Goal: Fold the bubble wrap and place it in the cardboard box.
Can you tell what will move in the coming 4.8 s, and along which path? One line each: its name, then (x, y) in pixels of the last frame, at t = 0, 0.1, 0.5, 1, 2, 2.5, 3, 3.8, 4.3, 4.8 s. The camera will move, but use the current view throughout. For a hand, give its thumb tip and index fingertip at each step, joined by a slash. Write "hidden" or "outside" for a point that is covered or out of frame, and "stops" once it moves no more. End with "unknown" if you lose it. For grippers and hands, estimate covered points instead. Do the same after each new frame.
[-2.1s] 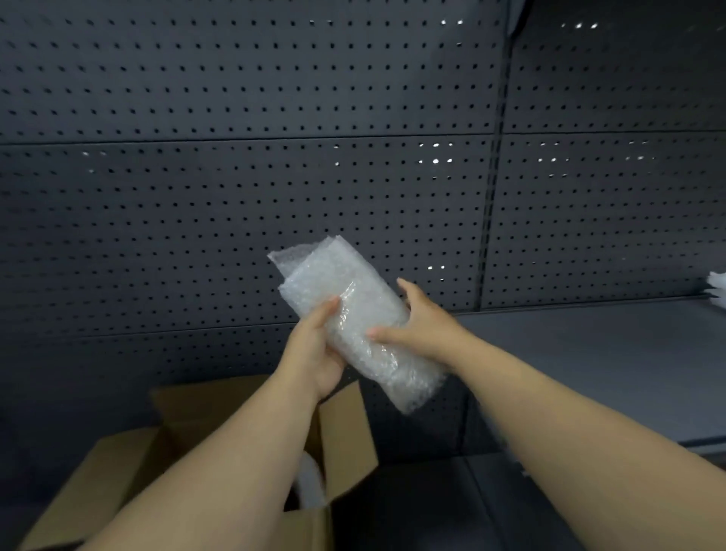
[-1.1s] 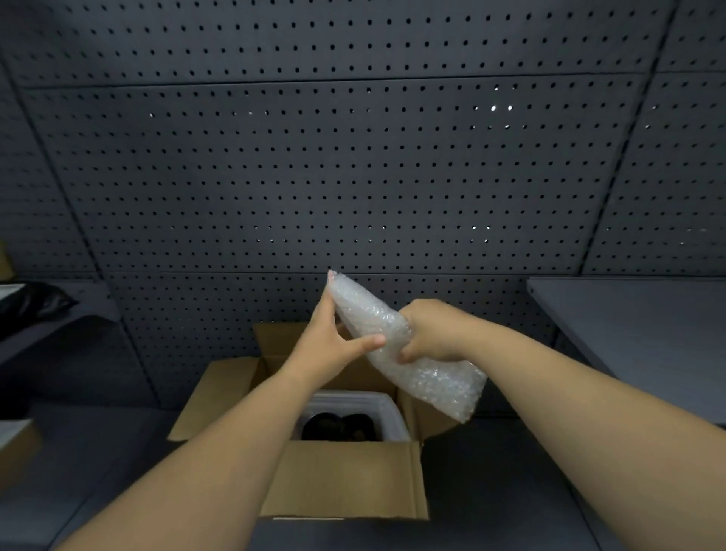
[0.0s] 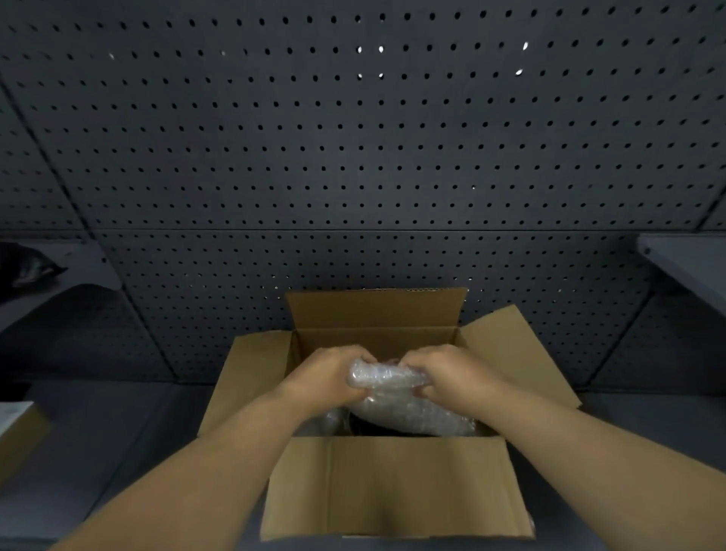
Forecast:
folded clear bubble wrap: (388, 398) (381, 405) (375, 424) (380, 436) (385, 431) (384, 428) (377, 439) (374, 438) (378, 441) (377, 444)
left hand: (369, 386)/(376, 356) (363, 400)/(369, 370) (359, 432)/(364, 415) (367, 432)/(361, 435) (360, 437)/(355, 366) (360, 436)/(355, 367) (358, 441)/(361, 428) (355, 442)/(348, 428) (348, 447)/(359, 370) (360, 451)/(361, 365)
right hand: (416, 388)/(399, 378) (407, 400)/(392, 387) (399, 432)/(389, 413) (400, 442)/(396, 427) (401, 435)/(432, 367) (402, 436)/(433, 370) (400, 445)/(394, 430) (400, 447)/(402, 436) (410, 452)/(405, 361) (399, 455)/(395, 363)

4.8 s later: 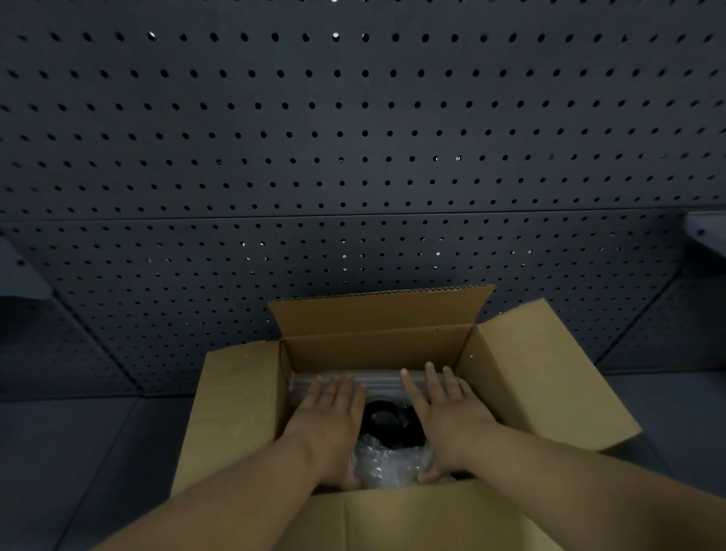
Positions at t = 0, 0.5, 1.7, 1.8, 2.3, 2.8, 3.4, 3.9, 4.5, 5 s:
folded clear bubble wrap: (390, 465) (394, 458) (388, 471) (387, 472) (373, 466) (391, 464) (392, 471) (398, 462) (407, 460) (407, 463)
left hand: (372, 475)/(364, 372) (369, 466)/(362, 377) (361, 471)/(366, 370) (362, 468)/(366, 370) (378, 432)/(350, 362) (371, 463)/(349, 367) (368, 470)/(355, 367) (371, 464)/(348, 360) (370, 469)/(345, 366) (365, 472)/(346, 369)
right hand: (416, 475)/(403, 367) (389, 443)/(407, 367) (414, 478)/(396, 373) (413, 481)/(395, 373) (435, 457)/(399, 370) (430, 455)/(410, 365) (420, 474)/(417, 366) (430, 463)/(423, 360) (458, 418)/(446, 362) (460, 413)/(442, 360)

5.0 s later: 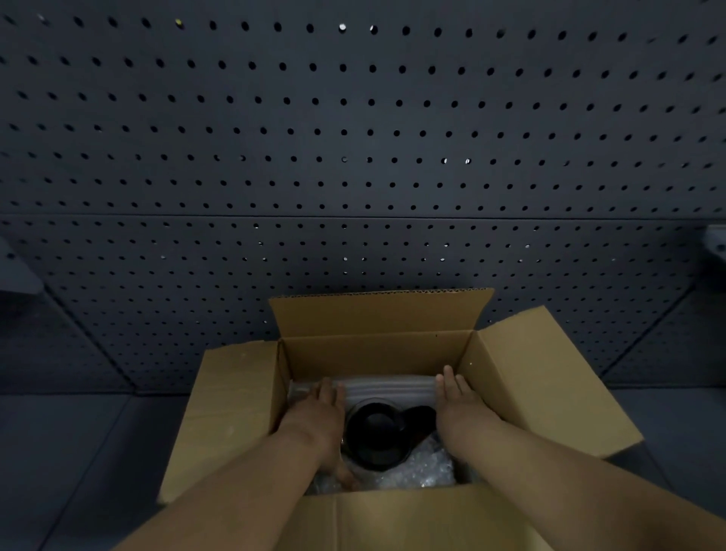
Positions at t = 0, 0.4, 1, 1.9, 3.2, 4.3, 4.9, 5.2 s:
folded clear bubble wrap: (403, 475) (405, 472) (405, 466) (406, 469) (405, 465) (405, 466) (395, 472) (389, 469)
left hand: (359, 484)/(343, 375) (359, 479)/(344, 374) (365, 472)/(343, 367) (356, 477)/(340, 370) (374, 458)/(346, 383) (369, 468)/(343, 377) (357, 469)/(343, 371) (350, 463)/(344, 367)
right hand: (459, 424)/(443, 369) (467, 426)/(440, 374) (454, 450)/(438, 362) (447, 459)/(425, 407) (456, 442)/(452, 424) (427, 450)/(427, 360) (423, 469)/(427, 366) (421, 467)/(427, 366)

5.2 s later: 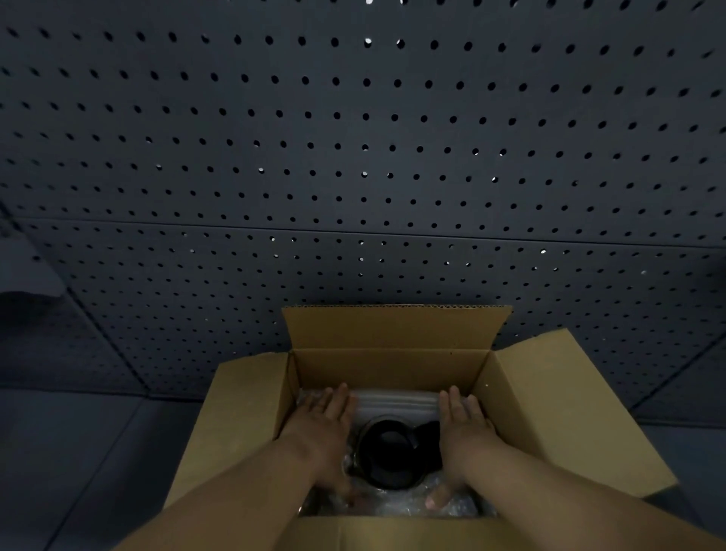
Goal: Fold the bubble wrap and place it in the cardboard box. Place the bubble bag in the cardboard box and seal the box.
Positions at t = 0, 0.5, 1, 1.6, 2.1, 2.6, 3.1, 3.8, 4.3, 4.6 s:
folded clear bubble wrap: (397, 502) (410, 510) stops
left hand: (356, 489)/(355, 385) (355, 491)/(352, 389) (408, 353)/(367, 349) outside outside outside outside outside outside outside
right hand: (431, 499)/(442, 389) (435, 492)/(444, 386) (467, 372)/(471, 343) outside unknown

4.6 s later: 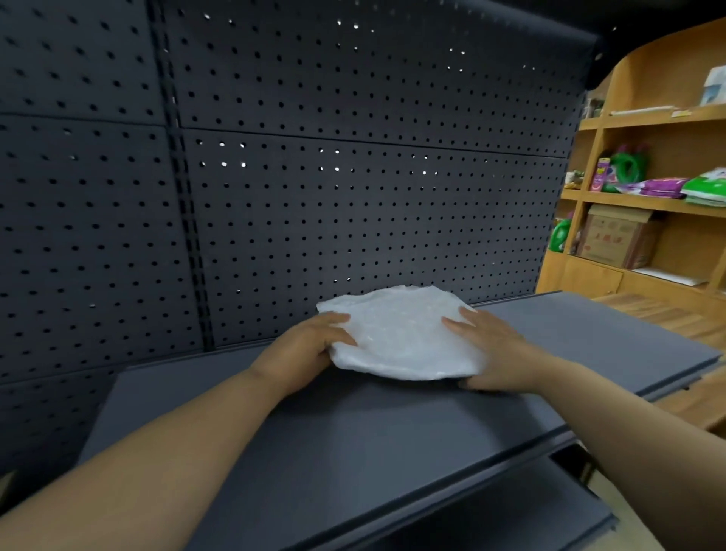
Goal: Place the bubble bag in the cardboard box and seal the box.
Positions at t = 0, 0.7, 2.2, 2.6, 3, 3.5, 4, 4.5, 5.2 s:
white bubble bag: (403, 332) (325, 354) outside outside outside outside outside outside outside
left hand: (347, 355)/(361, 333) (241, 322)/(228, 341) outside outside outside outside outside outside outside
right hand: (458, 381)/(442, 314) (373, 346)/(405, 322) outside outside outside outside outside outside outside

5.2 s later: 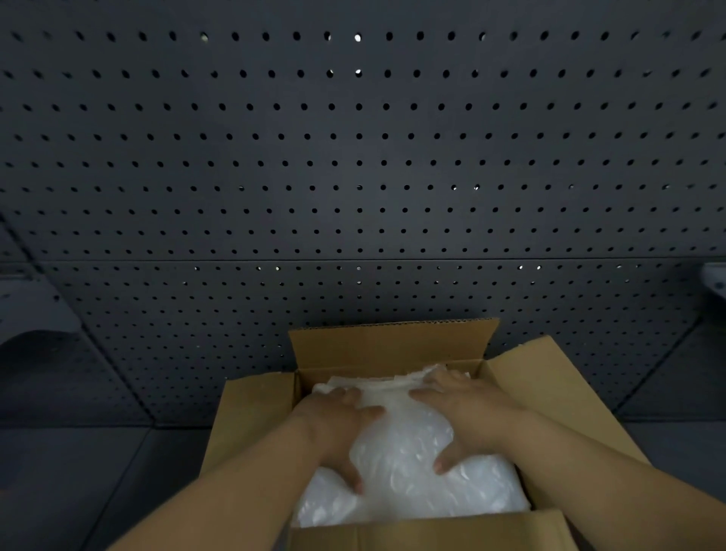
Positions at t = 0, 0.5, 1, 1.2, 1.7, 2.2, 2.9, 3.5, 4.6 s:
brown cardboard box: (406, 475) (406, 475) (406, 475) (410, 481) (411, 481) (411, 483) (415, 477) (418, 483) (412, 491)
left hand: (363, 482)/(389, 397) (370, 503)/(392, 403) (331, 420)/(326, 377) (301, 406)/(271, 372) (267, 426)/(208, 409) (224, 402)/(232, 429) (355, 424)/(359, 421) (360, 449)/(337, 468) (369, 430)/(365, 399)
right hand: (431, 467)/(405, 383) (441, 495)/(408, 388) (479, 393)/(471, 348) (531, 381)/(543, 335) (548, 377)/(533, 365) (483, 394)/(467, 363) (448, 404)/(443, 311) (450, 404)/(446, 314) outside/(399, 511)

